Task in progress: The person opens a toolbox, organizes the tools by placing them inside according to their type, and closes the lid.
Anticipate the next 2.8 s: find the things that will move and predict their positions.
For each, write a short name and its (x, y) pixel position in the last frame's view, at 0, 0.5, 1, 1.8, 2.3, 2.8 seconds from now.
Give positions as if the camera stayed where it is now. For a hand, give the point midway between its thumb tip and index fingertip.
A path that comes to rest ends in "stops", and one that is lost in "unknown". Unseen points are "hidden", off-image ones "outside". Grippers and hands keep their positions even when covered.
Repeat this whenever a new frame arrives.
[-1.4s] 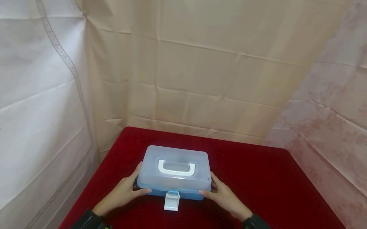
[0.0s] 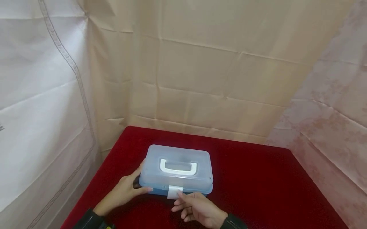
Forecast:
blue plastic toolbox with translucent lid, white handle and latch: (177, 171) (176, 171) (177, 170) (176, 171) (186, 167) (220, 156)
left hand: (151, 172) (151, 172) (147, 175) (148, 177) (158, 171) (194, 159)
right hand: (177, 199) (176, 195) (205, 201) (200, 185) (209, 184) (242, 172)

